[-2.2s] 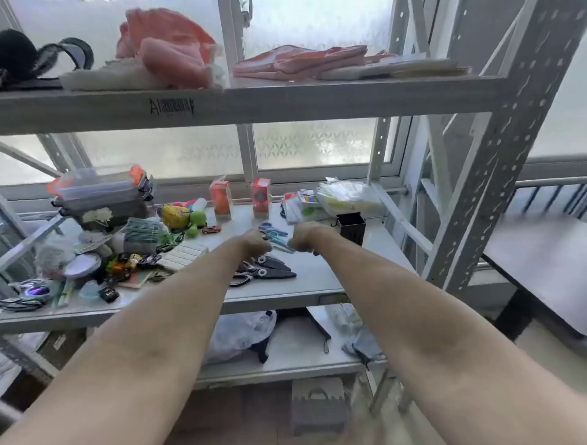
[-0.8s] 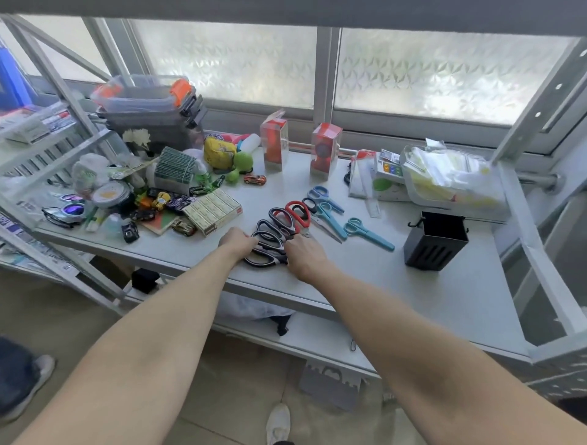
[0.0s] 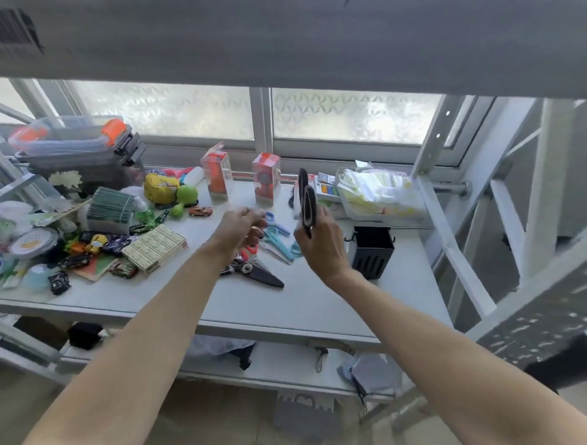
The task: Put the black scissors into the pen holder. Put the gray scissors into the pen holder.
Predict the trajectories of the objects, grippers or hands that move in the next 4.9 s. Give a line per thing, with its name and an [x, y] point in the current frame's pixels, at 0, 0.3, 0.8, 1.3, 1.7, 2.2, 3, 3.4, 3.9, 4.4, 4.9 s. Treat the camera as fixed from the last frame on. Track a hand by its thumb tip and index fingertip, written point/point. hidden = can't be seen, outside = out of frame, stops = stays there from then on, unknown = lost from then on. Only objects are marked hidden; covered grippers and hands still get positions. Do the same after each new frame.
large black scissors: [305, 204] [377, 190] [364, 215] [357, 218] stops
gray and black scissors: [249, 270] [249, 270] [249, 270] [249, 270] [249, 270] [249, 270] [246, 246] [316, 211] [390, 201] [360, 219] [360, 217]
left hand: [264, 213]/[268, 219] [346, 259]/[337, 228] [358, 259]/[355, 234] [357, 259]/[353, 238] [339, 256]/[339, 232] [201, 254]/[193, 246] [232, 230]/[233, 230] [282, 204]/[289, 206] [358, 262]/[354, 230] [357, 263]/[357, 236] [349, 260]/[349, 229]
right hand: [303, 225]/[306, 217] [363, 204]/[366, 197] [357, 229]/[365, 223] [345, 227]/[360, 227] [355, 184]/[354, 187] [251, 262]/[251, 246] [276, 263]/[271, 253] [307, 214]/[309, 195] [385, 228]/[380, 225] [376, 238]/[366, 234] [387, 204]/[381, 196]

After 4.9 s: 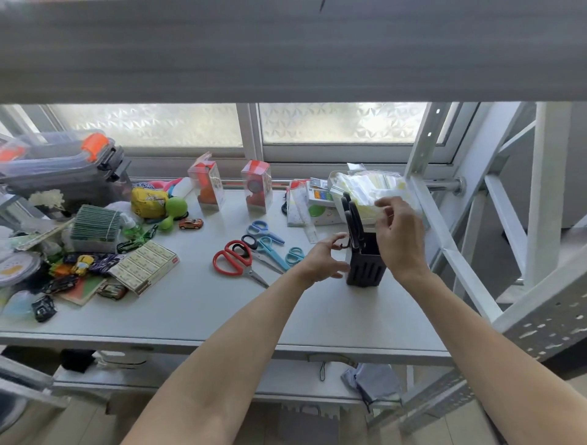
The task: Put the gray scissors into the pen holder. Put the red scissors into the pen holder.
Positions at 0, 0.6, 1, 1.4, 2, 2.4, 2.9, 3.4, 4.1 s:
red scissors: [238, 262] [238, 262] [239, 262] [264, 243] [412, 203] [373, 219] [367, 230] [374, 227] [376, 240]
left hand: [348, 269]/[346, 236] [213, 261]/[205, 252] [227, 254]/[227, 259] [257, 213]/[265, 231] [354, 261]/[345, 232] [362, 264]/[361, 238] [360, 267]/[358, 237] [353, 269]/[351, 235] [349, 276]/[348, 235]
right hand: [384, 210]/[377, 202] [257, 274]/[254, 263] [258, 282]/[260, 264] [274, 265]/[275, 237] [390, 214]/[396, 202] [372, 229]/[372, 229] [361, 256]/[358, 233] [347, 232]/[361, 213] [381, 200]/[373, 215]

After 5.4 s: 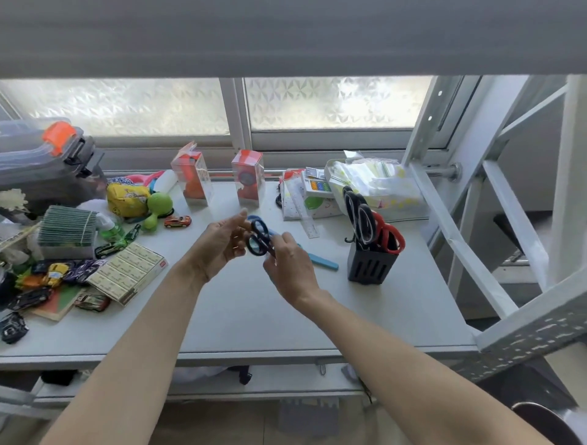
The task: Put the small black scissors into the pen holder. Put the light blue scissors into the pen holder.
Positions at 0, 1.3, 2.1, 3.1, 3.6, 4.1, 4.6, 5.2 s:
small black scissors: [260, 238] [387, 228] hidden hidden hidden hidden hidden hidden
light blue scissors: [269, 249] [269, 249] [269, 249] [266, 282] [297, 280] [457, 243] [406, 217] [393, 226]
left hand: [249, 212]/[258, 228] [362, 265]/[361, 236] [247, 243]/[245, 230] [268, 265]/[270, 270] [294, 257]/[294, 264] [359, 262]/[349, 231] [369, 264]/[365, 234] [356, 263]/[350, 230]
right hand: [274, 252]/[273, 246] [388, 233]/[381, 234] [289, 251]/[278, 242] [293, 278]/[285, 272] [313, 285]/[307, 279] [441, 242]/[440, 239] [397, 221]/[401, 231] [416, 209]/[400, 218]

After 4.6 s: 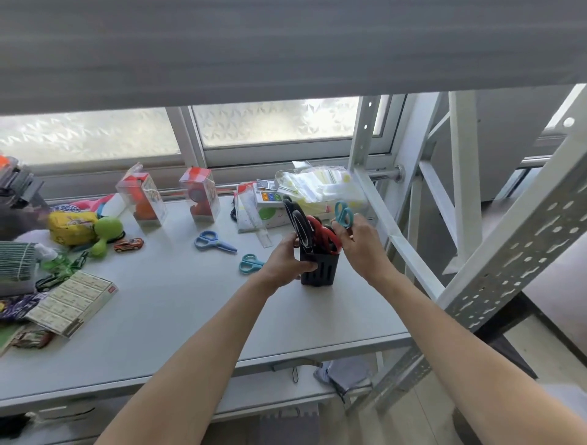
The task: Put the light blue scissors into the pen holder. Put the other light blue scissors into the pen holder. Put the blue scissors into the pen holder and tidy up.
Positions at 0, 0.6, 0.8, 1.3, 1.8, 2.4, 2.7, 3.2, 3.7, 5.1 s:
light blue scissors: [343, 218] [328, 234] stops
light blue scissors: [251, 264] [251, 264] [251, 264] [252, 264] [264, 282] [391, 221] [355, 209] [337, 215] hidden [333, 237]
blue scissors: [214, 242] [214, 242] [214, 242] [214, 242] [214, 242] [214, 242] [214, 242] [214, 242] [214, 242] [227, 280]
left hand: [315, 266]/[311, 238] [303, 267]/[298, 235] [258, 259]/[256, 242] [235, 268]/[242, 259] [251, 257]/[253, 270] [312, 268]/[306, 237] [312, 266]/[308, 242] [311, 267]/[308, 241] [294, 262]/[292, 242] [220, 271]/[224, 277]
right hand: [334, 223]/[340, 232] [346, 210]/[336, 220] [307, 216]/[299, 222] [273, 273]/[270, 264] [274, 285]/[273, 285] [375, 217]/[368, 215] [343, 211]/[342, 211] [325, 224]/[335, 234] [308, 194]/[306, 200] [243, 281]/[241, 273]

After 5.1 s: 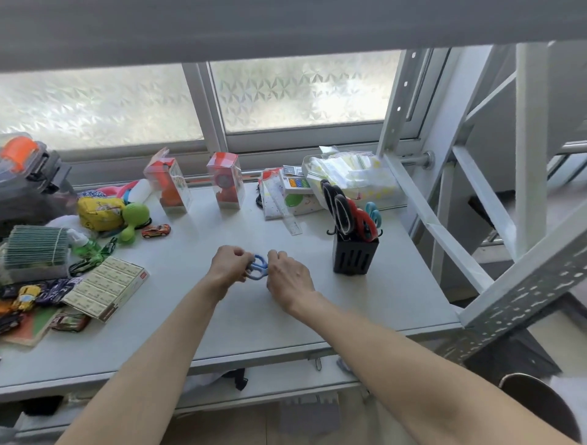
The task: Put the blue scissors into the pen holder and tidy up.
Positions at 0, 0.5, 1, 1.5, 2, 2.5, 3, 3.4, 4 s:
blue scissors: [258, 267] [400, 247] [399, 192] [382, 204] [379, 205] [384, 211] [383, 220] [387, 223] [385, 230]
left hand: [251, 258]/[254, 264] [331, 249]/[318, 227] [351, 251]/[344, 224] [360, 249]/[341, 216] [370, 237]/[343, 190] [368, 241]/[364, 201] [369, 237]/[353, 206] [366, 239]/[354, 209] [365, 237]/[348, 198]
right hand: [275, 269]/[272, 260] [379, 245]/[381, 258] [381, 195]/[382, 206] [369, 205]/[373, 210] [373, 197]/[364, 194] [362, 208]/[368, 205] [365, 246]/[358, 204] [360, 243]/[361, 220] [357, 240]/[357, 217]

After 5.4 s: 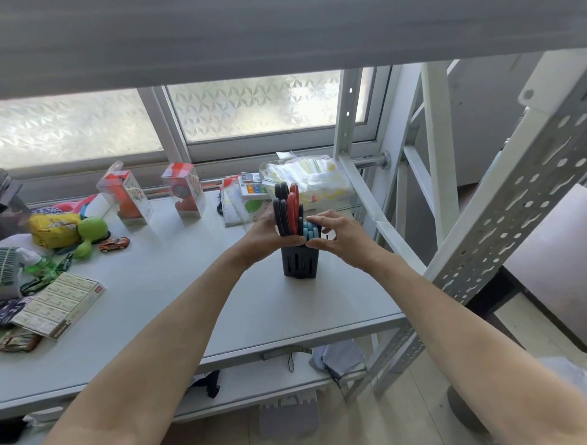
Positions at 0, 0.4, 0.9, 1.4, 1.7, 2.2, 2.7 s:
left hand: [306, 241]/[300, 210] [307, 240]/[298, 212] [302, 252]/[300, 233] [303, 251]/[301, 232] [304, 252]/[301, 233] [293, 273]/[290, 257] [289, 265]/[292, 248]
right hand: [308, 242]/[307, 216] [306, 217]/[301, 202] [301, 228]/[292, 220] [306, 223]/[304, 224] [327, 218]/[310, 229] [320, 270]/[306, 257] [309, 261]/[303, 253]

